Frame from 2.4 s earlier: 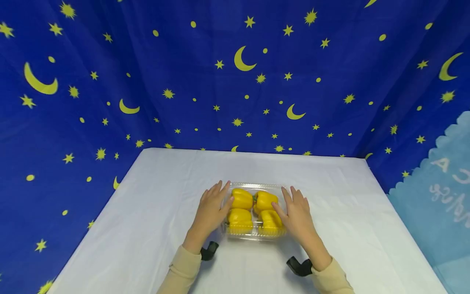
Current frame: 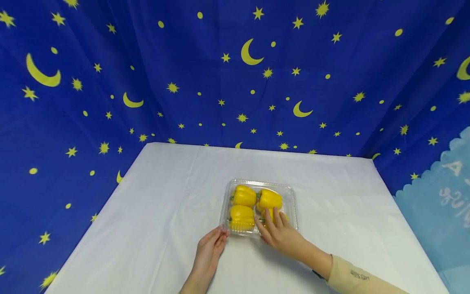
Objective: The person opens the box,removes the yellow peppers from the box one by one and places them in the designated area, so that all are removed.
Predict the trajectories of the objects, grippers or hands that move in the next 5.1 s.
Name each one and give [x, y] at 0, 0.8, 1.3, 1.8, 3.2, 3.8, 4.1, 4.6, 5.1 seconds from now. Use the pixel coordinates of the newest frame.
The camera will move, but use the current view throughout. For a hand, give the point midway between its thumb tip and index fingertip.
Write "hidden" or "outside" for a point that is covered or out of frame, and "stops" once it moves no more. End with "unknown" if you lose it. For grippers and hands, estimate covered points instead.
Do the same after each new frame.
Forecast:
left hand: [221, 228] [222, 228] [220, 227] [222, 220] [229, 219] stops
right hand: [257, 228] [258, 223] [263, 198] [291, 155] [286, 163] [284, 170] [287, 170] [302, 169] [297, 177]

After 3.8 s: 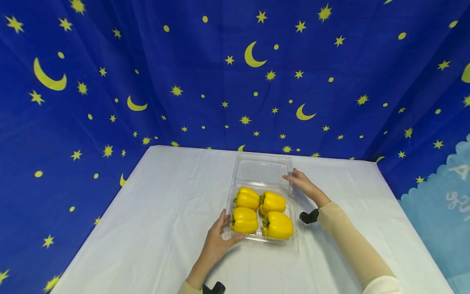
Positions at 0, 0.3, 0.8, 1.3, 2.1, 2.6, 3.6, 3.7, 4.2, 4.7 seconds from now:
yellow bell pepper: [273, 203] [273, 203] [273, 203] [273, 203] [273, 203] [272, 201] [272, 199] [273, 197] [281, 191] [290, 188]
right hand: [288, 172] [290, 173] [305, 172] [300, 180] [274, 197] [271, 201] [271, 196] [271, 194] [280, 188] [289, 185]

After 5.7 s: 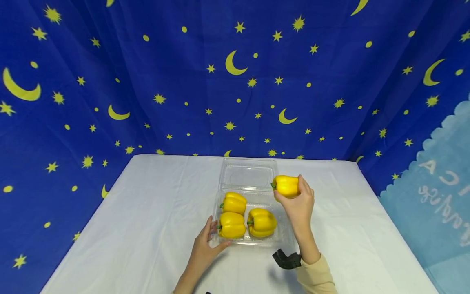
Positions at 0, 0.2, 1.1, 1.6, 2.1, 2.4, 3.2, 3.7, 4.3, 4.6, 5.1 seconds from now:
yellow bell pepper: [286, 186] [291, 186] [298, 186] [298, 187] [298, 189] [298, 191] [301, 200] [301, 203] stops
right hand: [287, 183] [291, 184] [299, 184] [300, 185] [298, 188] [299, 189] [304, 195] [303, 198] [303, 199] [303, 200] [307, 195]

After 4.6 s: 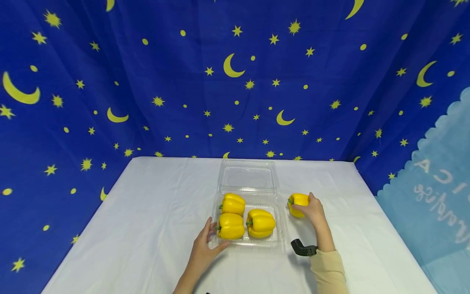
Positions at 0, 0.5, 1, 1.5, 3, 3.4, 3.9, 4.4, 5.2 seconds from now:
right hand: [302, 200] [305, 195] [299, 197] [291, 200] [264, 216] [262, 219] [259, 221] [259, 222] [259, 215]

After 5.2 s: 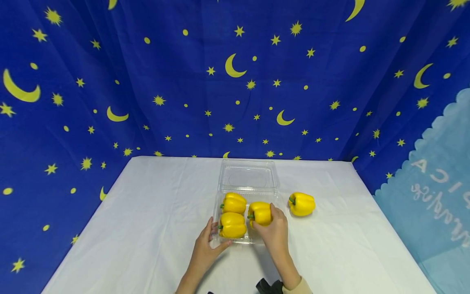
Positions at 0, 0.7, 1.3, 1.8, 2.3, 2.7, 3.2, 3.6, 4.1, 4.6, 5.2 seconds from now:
yellow bell pepper: [261, 214] [263, 208] [268, 203] [275, 200] [282, 198] [285, 196] [291, 197] [297, 196] [303, 194] [311, 194] [321, 195]
right hand: [260, 214] [264, 208] [268, 204] [275, 201] [281, 198] [286, 196] [291, 197] [298, 196] [304, 195] [312, 195] [322, 196]

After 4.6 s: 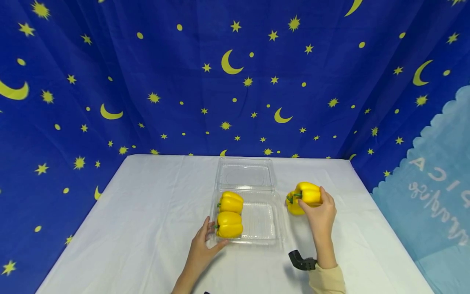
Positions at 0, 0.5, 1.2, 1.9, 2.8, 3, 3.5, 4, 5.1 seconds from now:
yellow bell pepper: [308, 194] [319, 194] [327, 196] [329, 201] [326, 204] stops
right hand: [309, 194] [319, 195] [328, 196] [330, 201] [327, 205] [327, 205] [329, 205] [329, 201] [293, 203]

